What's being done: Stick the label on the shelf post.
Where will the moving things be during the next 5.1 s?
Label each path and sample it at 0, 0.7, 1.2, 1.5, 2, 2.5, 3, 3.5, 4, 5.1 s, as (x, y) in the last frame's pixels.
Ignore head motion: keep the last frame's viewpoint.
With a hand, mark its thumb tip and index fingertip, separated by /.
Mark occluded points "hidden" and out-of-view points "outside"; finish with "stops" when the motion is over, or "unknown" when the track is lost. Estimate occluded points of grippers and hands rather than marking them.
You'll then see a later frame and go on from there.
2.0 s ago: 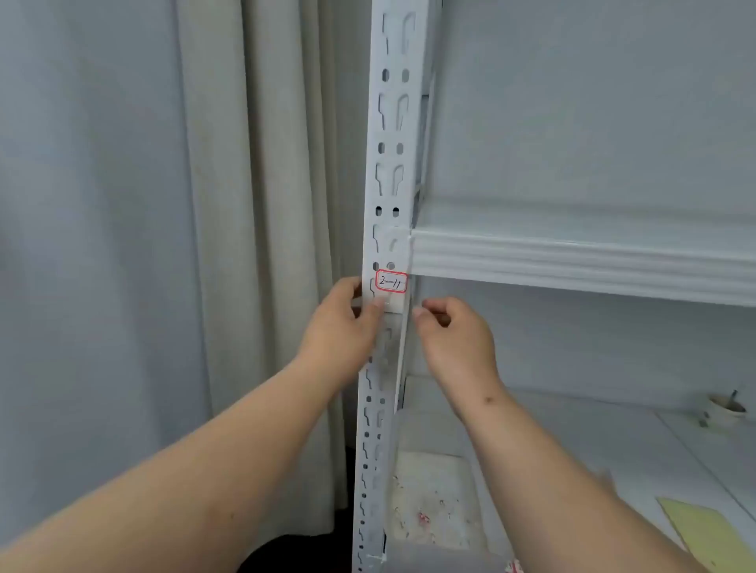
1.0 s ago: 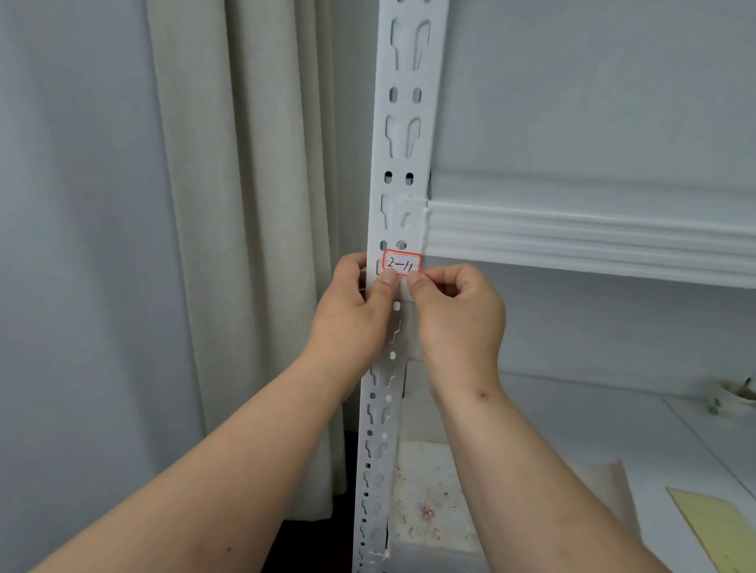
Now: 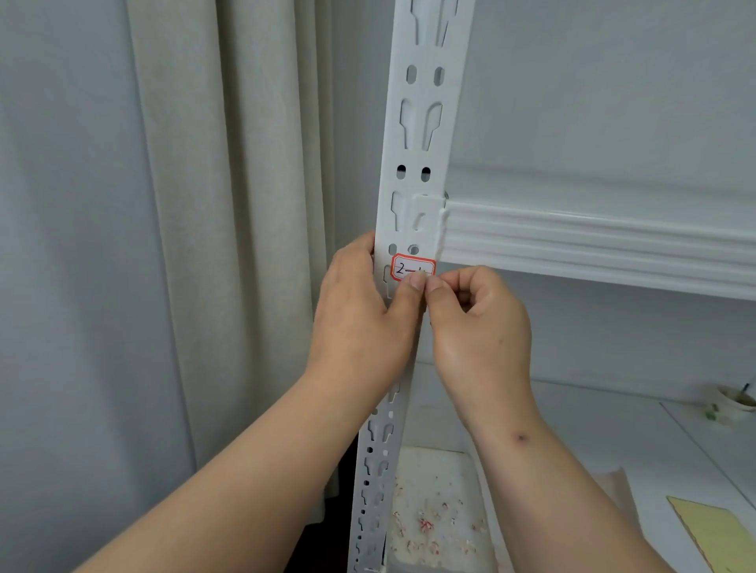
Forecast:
left hand: (416, 276)/(409, 247) (417, 275)/(384, 234) (413, 276)/(387, 236) (413, 277)/(386, 237) (415, 269)/(384, 238) (421, 268)/(384, 234) (414, 275)/(368, 230) (391, 275)/(389, 256) (386, 263)/(392, 258) (387, 278)/(385, 263)
right hand: (432, 273)/(429, 288) (431, 283)/(426, 295) (427, 274)/(424, 293) (434, 277)/(431, 294) (431, 263)/(423, 280) (429, 261)/(426, 282) (438, 266)/(439, 283) (415, 270)/(424, 279) (419, 270)/(421, 276) (420, 274)/(420, 280)

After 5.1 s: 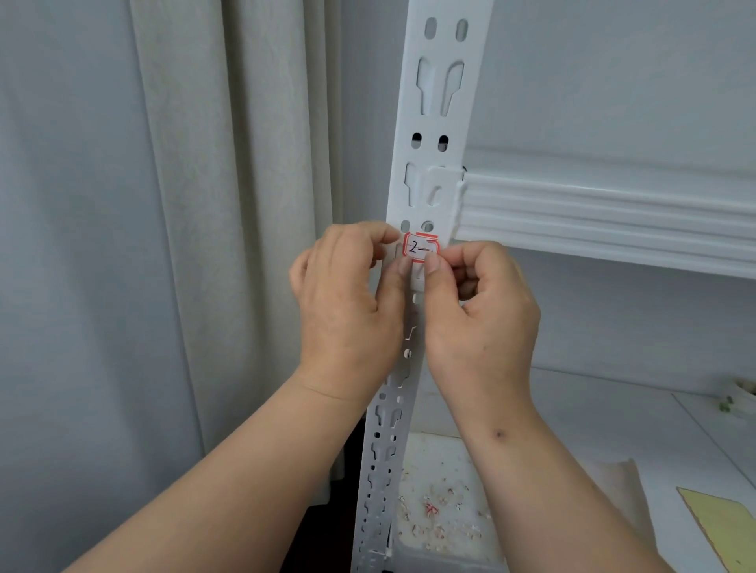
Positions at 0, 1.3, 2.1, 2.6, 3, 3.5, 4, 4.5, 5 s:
small red-and-white label scraps: (433, 250) (429, 248) (429, 251) (430, 250) (431, 252) (430, 256) (431, 259) (432, 260) (400, 284)
left hand: (400, 258)/(397, 242) (391, 244)/(407, 239) (396, 238)/(398, 234) (400, 235)/(403, 236) (395, 238)/(397, 237) (399, 240)/(403, 239) (385, 270)/(392, 270) (398, 250)/(402, 255) (394, 260)/(403, 289)
right hand: (435, 253)/(434, 259) (431, 249)/(431, 262) (429, 256)/(427, 265) (430, 257)/(428, 263) (432, 262)/(430, 263) (429, 264)/(428, 266) (430, 269)/(429, 268) (430, 269)/(429, 271) (405, 288)/(406, 306)

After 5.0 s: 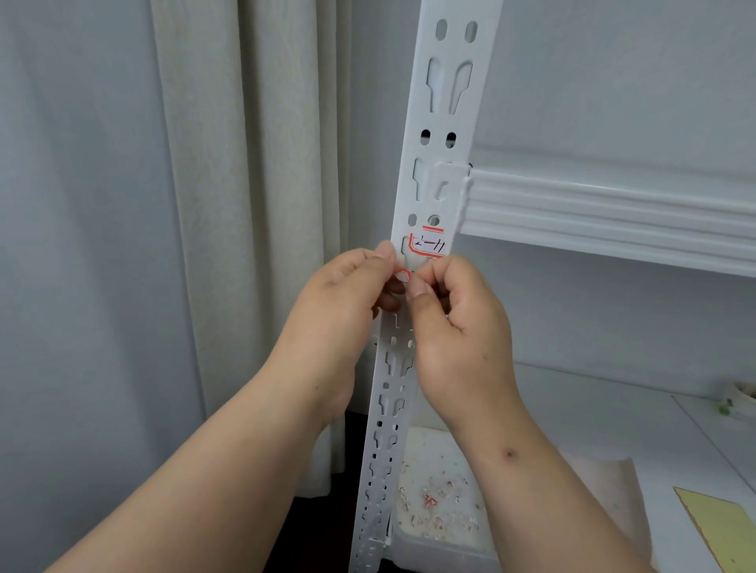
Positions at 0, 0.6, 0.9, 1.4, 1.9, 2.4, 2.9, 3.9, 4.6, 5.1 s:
small red-and-white label scraps: (405, 275) (415, 277) (426, 282) (427, 269) stops
left hand: (400, 252)/(408, 280) (415, 278)/(417, 283) (419, 275)/(423, 281) (404, 255)/(411, 237) (403, 250)/(407, 242) (402, 258)/(408, 234) (403, 249)/(410, 245) (411, 250)/(412, 246) (401, 233)/(400, 238) (400, 247)/(398, 226)
right hand: (410, 279)/(411, 297) (417, 284)/(411, 289) (429, 283)/(425, 298) (430, 272)/(425, 273) (439, 274)/(439, 272) (436, 268)/(437, 271) (434, 270)/(435, 273) stops

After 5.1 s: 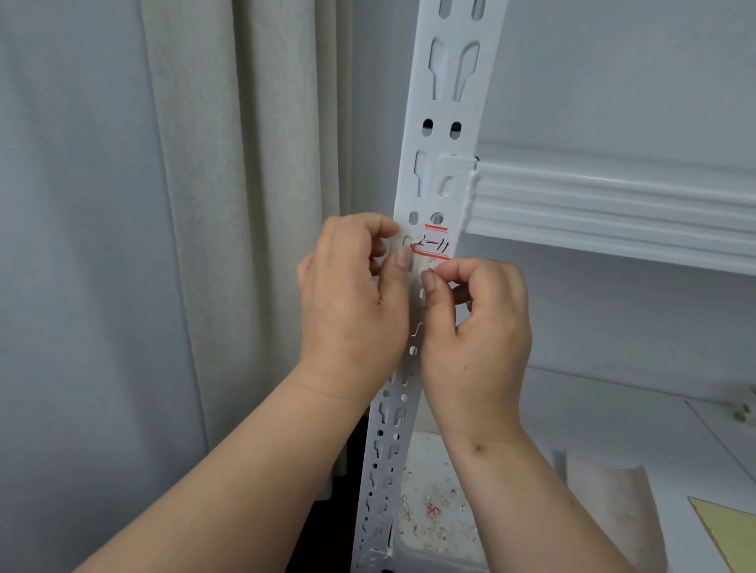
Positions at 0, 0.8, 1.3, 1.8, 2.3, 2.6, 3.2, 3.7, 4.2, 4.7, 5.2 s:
small red-and-white label scraps: (430, 268) (434, 276) (405, 280) (420, 284) (437, 280) (439, 270) (440, 262) (435, 266) (435, 266) (437, 269) (434, 276)
left hand: (400, 247)/(398, 225) (390, 260)/(403, 278) (397, 269)/(408, 290) (420, 282)/(419, 297) (418, 253)/(428, 230) (417, 245)/(421, 227) (417, 240)/(421, 232) (411, 249)/(422, 248) (424, 233)/(425, 234) (413, 229)/(413, 233) (418, 248)/(413, 237)
right hand: (431, 274)/(433, 275) (440, 283)/(436, 281) (411, 282)/(406, 292) (415, 287)/(413, 264) (436, 282)/(432, 292) (437, 271)/(438, 273) (448, 262)/(447, 268) (440, 268)/(440, 274) (441, 271)/(441, 275) (440, 275)/(441, 278) (437, 278)/(436, 280)

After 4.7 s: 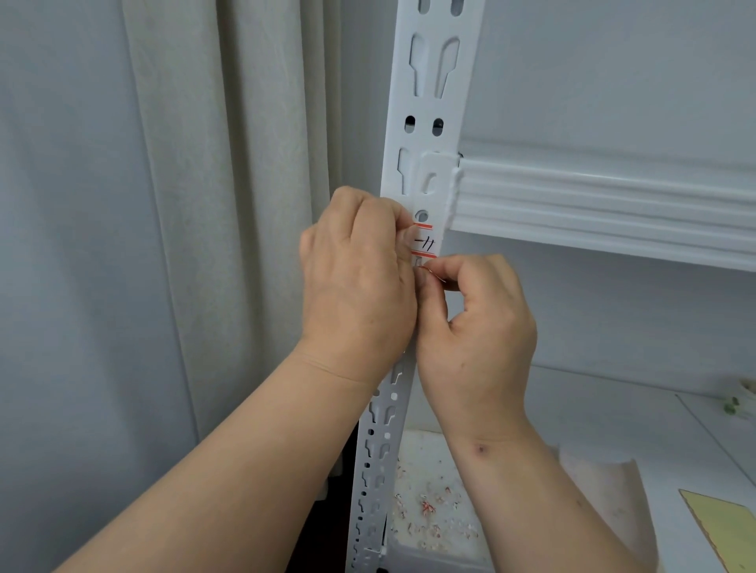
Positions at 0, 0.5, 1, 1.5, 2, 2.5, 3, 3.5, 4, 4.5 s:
small red-and-white label scraps: (423, 267) (420, 273) (423, 277) (426, 277) (426, 280) (398, 268) (397, 278) (398, 283) (446, 281) (434, 278)
left hand: (398, 227)/(398, 231) (403, 246)/(398, 234) (398, 236)/(399, 241) (412, 246)/(396, 229) (396, 260)/(398, 274) (374, 270)/(386, 285) (386, 271)/(390, 283) (391, 285)/(401, 297) (393, 264)/(407, 243) (386, 252)/(393, 237)
right hand: (426, 272)/(427, 276) (423, 275)/(422, 278) (427, 281)/(421, 284) (429, 282)/(426, 287) (427, 285)/(426, 290) (407, 273)/(395, 273) (400, 285)/(385, 283) (402, 284)/(391, 258) (430, 277)/(424, 282) (424, 274)/(418, 277)

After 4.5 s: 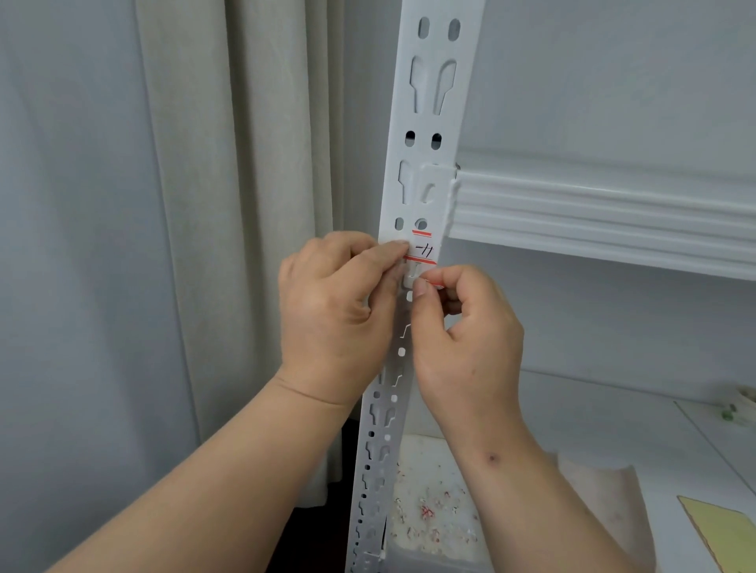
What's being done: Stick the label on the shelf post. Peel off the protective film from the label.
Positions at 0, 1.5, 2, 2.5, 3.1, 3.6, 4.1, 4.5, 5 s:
small red-and-white label scraps: (432, 284) (426, 278) (424, 279) (426, 286) (409, 293) (407, 284) (418, 289) (420, 286) (443, 296)
left hand: (387, 259)/(394, 244) (398, 253)/(400, 259) (389, 266)/(398, 275) (414, 256)/(412, 250) (390, 280)/(399, 294) (395, 281)/(407, 297) (405, 290)/(417, 302) (411, 290)/(425, 303) (430, 291)/(452, 293)
right hand: (423, 280)/(417, 282) (421, 277)/(415, 279) (423, 282)/(415, 284) (423, 287)/(415, 290) (423, 291)/(409, 293) (414, 292)/(397, 284) (416, 291)/(431, 251) (426, 293)/(411, 286) (439, 296)/(439, 306)

